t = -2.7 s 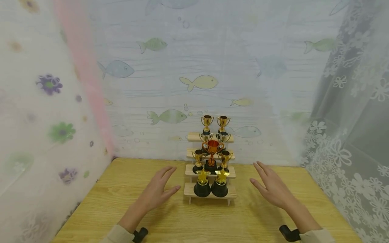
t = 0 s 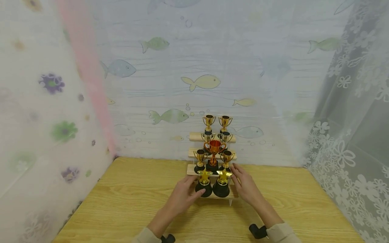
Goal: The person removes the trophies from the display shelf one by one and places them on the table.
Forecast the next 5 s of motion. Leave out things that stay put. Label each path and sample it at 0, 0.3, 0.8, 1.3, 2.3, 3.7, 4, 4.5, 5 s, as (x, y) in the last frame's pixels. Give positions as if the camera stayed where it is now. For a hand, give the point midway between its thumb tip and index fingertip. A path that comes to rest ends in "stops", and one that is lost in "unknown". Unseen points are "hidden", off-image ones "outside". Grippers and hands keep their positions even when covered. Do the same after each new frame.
gold star trophy with black base: (204, 184) (204, 184) (204, 184) (203, 184) (196, 180) (180, 175) (178, 174) (176, 171) (176, 170)
left hand: (202, 182) (203, 182) (204, 181) (204, 182) (196, 177) (180, 174) (179, 173) (176, 170) (176, 168)

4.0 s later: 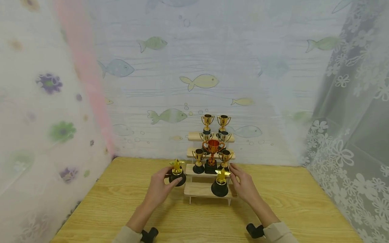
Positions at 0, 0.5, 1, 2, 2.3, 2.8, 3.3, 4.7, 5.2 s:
left hand: (177, 173) (175, 170) (175, 168) (172, 168) (171, 169) (171, 170) (168, 170) (180, 176) (195, 181)

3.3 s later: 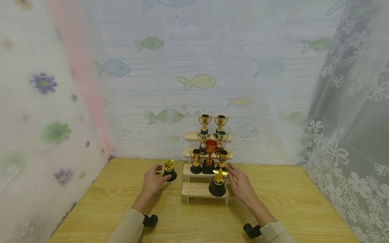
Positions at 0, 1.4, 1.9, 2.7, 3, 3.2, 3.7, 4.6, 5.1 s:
left hand: (165, 170) (177, 177) (192, 181) (207, 184) (213, 182) stops

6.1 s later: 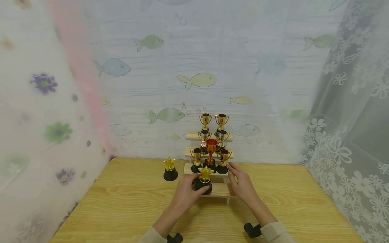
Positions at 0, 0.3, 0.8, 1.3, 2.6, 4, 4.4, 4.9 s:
gold star trophy with black base: (204, 182) (201, 181) (196, 180) (191, 180) (172, 177) (154, 173) stops
left hand: (204, 180) (201, 179) (196, 179) (191, 179) (172, 176) (153, 174) (151, 174) (150, 175)

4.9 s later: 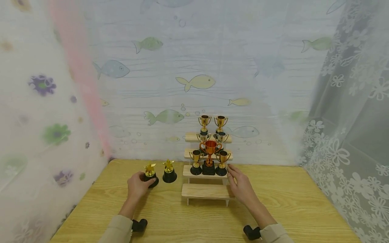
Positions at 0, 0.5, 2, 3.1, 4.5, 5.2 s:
left hand: (149, 177) (147, 178) (162, 177) (191, 169) (196, 165) (196, 166)

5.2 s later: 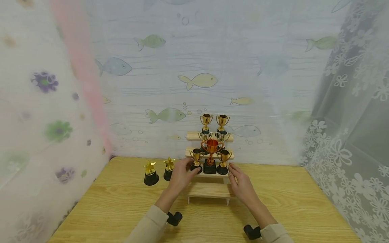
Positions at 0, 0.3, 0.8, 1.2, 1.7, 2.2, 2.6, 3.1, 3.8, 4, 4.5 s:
small gold cup trophy: (196, 161) (195, 161) (190, 163) (188, 164) (183, 164) (175, 166) (174, 170) (174, 173) (175, 177) stops
left hand: (197, 164) (196, 165) (191, 167) (189, 169) (185, 170) (177, 170) (175, 174) (175, 178) (175, 180) stops

